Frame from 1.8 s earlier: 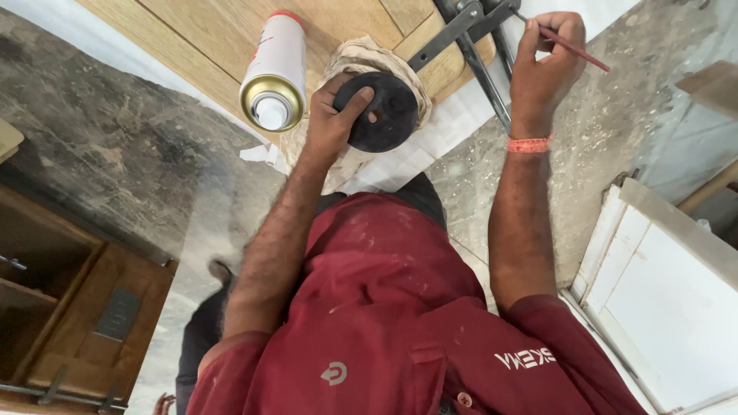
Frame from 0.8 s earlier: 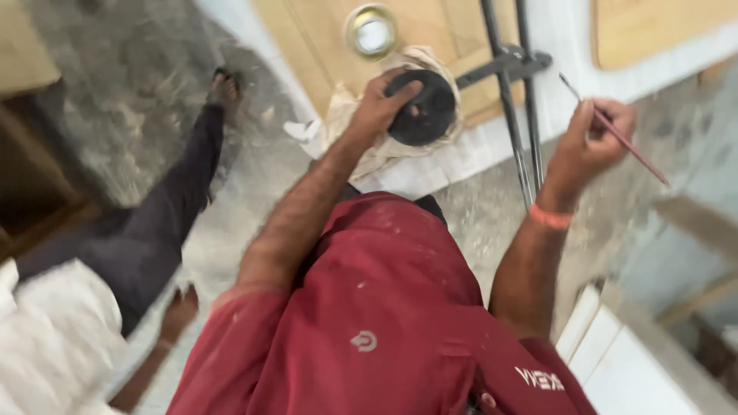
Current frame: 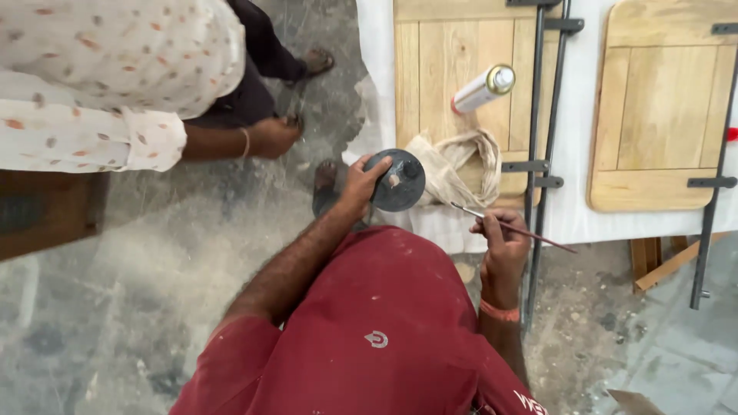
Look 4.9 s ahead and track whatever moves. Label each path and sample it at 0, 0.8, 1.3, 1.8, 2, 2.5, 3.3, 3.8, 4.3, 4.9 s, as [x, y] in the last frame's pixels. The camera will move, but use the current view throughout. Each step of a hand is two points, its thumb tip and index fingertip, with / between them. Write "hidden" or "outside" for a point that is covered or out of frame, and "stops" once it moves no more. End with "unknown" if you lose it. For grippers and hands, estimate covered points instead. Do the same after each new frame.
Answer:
black round disc: [394, 180] [333, 127] [327, 123] [327, 125] [324, 126] [327, 122] [392, 138] [430, 158] [454, 172] [444, 185]
thin maroon paintbrush: [512, 227] [490, 166] [409, 186] [555, 237] [514, 221] [410, 183] [449, 193] [511, 214] [535, 230] [526, 261]
left hand: [389, 159]/[389, 158] [330, 101]/[336, 102] [326, 96]/[332, 96] [326, 96]/[334, 96] [321, 96]/[329, 94] [325, 94]/[333, 95] [387, 107]/[395, 105] [428, 130]/[432, 125] [454, 146]/[456, 136] [450, 163]/[455, 150]
right hand: [488, 216]/[491, 213] [491, 116]/[493, 98] [403, 160]/[402, 150] [586, 217]/[586, 192] [605, 231]/[602, 221] [419, 162]/[427, 147] [435, 178]/[461, 171] [501, 198]/[515, 195] [527, 218]/[542, 208] [527, 250]/[531, 232]

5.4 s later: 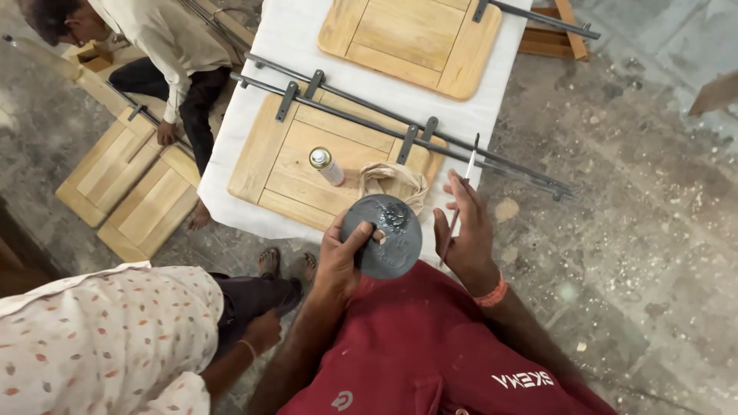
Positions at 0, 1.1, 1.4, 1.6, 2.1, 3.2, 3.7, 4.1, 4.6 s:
black round disc: [381, 236] [350, 260] [334, 244] [319, 245] [311, 255] [362, 244] [394, 255] [405, 258] [386, 231]
thin maroon paintbrush: [460, 201] [325, 203] [307, 207] [290, 210] [280, 226] [329, 212] [361, 222] [372, 225] [355, 199]
white spray paint can: [327, 166] [327, 166] [327, 166] [327, 166] [343, 161] [464, 230] [521, 238] [531, 238] [503, 220]
left hand: [370, 225]/[368, 209] [336, 254]/[347, 233] [318, 241]/[327, 221] [304, 241]/[311, 224] [294, 252]/[301, 236] [345, 239]/[349, 223] [380, 250]/[380, 232] [392, 254]/[391, 236] [373, 226]/[375, 212]
right hand: [435, 209]/[454, 178] [331, 254]/[329, 205] [345, 205]/[364, 156] [342, 188]/[365, 132] [333, 166]/[352, 121] [481, 192]/[499, 162] [562, 197]/[550, 175] [575, 194]/[563, 174] [549, 174]/[532, 161]

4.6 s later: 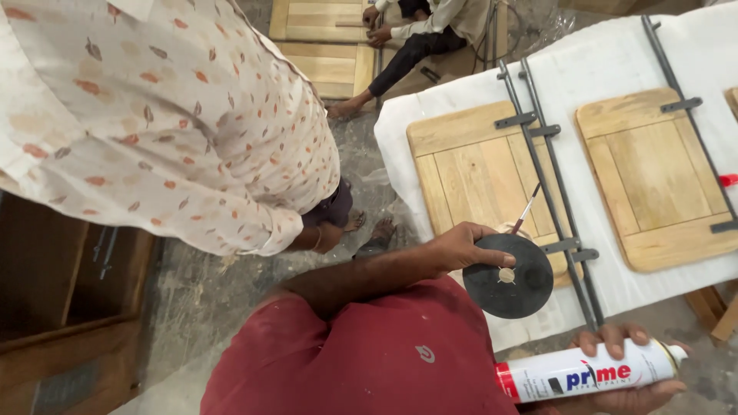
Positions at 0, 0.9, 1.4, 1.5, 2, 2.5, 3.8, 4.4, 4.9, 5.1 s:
black round disc: [507, 276] [513, 283] [517, 293] [515, 298] [497, 292] [487, 294] outside outside outside outside
thin maroon paintbrush: [514, 231] [524, 239] [526, 247] [525, 252] [513, 250] [502, 248] [577, 391] outside outside [557, 407]
white spray paint can: [588, 371] [587, 395] outside outside [540, 413] [543, 409] outside outside outside outside
left hand: [509, 263]/[510, 254] [516, 270]/[519, 266] [519, 281]/[522, 268] [517, 286]/[520, 273] [498, 277]/[497, 271] [490, 278]/[493, 273] [558, 411]/[556, 406] outside outside outside/[536, 414]
right hand: [674, 389]/[670, 365] [666, 413]/[669, 386] outside outside outside/[621, 390] outside/[630, 360] outside outside outside outside

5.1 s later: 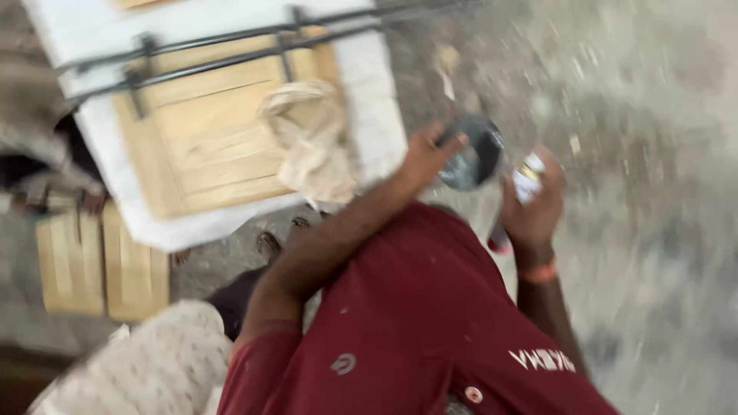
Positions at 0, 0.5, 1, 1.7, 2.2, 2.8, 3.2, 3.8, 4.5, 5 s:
black round disc: [468, 152] [361, 149] [298, 203] [263, 201] [259, 202] [327, 197] [351, 209] [282, 226] [289, 243] [295, 239]
thin maroon paintbrush: [452, 104] [355, 152] [253, 202] [220, 206] [218, 209] hidden hidden [398, 150] [362, 197] [361, 224]
white spray paint can: [515, 202] [413, 117] [347, 96] [214, 115] [221, 123] stops
left hand: [462, 137]/[460, 123] [342, 144]/[345, 136] [282, 207]/[286, 194] [239, 209]/[246, 197] [237, 210]/[243, 198] [294, 197]/[303, 178] [322, 206]/[329, 179] [254, 234]/[253, 217] [263, 249]/[258, 229] [270, 246]/[267, 226]
right hand: [503, 176]/[545, 155] [396, 114]/[433, 52] [344, 97]/[357, 31] [213, 127]/[178, 58] [233, 119]/[219, 61] [307, 200]/[279, 177] [311, 189]/[292, 175] [370, 149]/[364, 142] [330, 204]/[332, 199] [328, 231]/[329, 229]

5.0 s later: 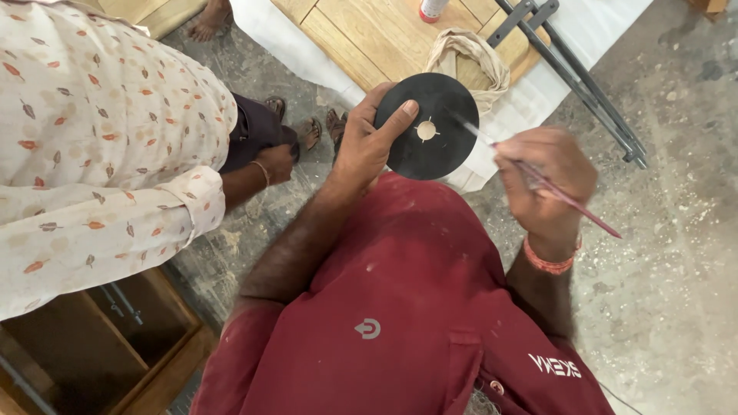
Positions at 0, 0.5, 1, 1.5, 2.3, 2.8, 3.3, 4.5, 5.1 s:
black round disc: [427, 127] [428, 117] [431, 110] [412, 68] outside outside outside outside outside
thin maroon paintbrush: [536, 175] [557, 158] [556, 128] [582, 64] outside outside outside outside outside
left hand: [412, 107]/[415, 91] [408, 94]/[412, 77] [415, 89]/[419, 76] [391, 47]/[396, 34] outside outside outside outside outside
right hand: [495, 151]/[505, 150] [500, 141]/[511, 139] [497, 123]/[515, 120] [519, 45]/[531, 44] outside unknown

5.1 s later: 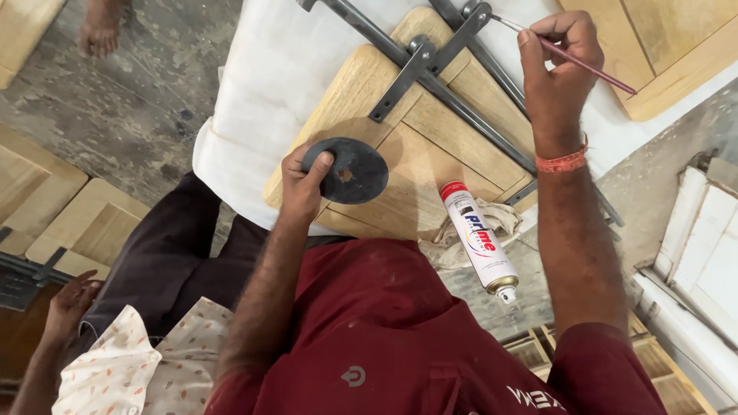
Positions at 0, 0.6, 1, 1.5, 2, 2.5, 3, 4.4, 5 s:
thin maroon paintbrush: [560, 53] [553, 56] [552, 60] [548, 57] [549, 60] [543, 57] [542, 61] [537, 59] [543, 62]
right hand: [526, 34]/[538, 38] [519, 38]/[531, 41] [515, 37]/[530, 44] [513, 36]/[525, 40] [514, 39]/[526, 44] stops

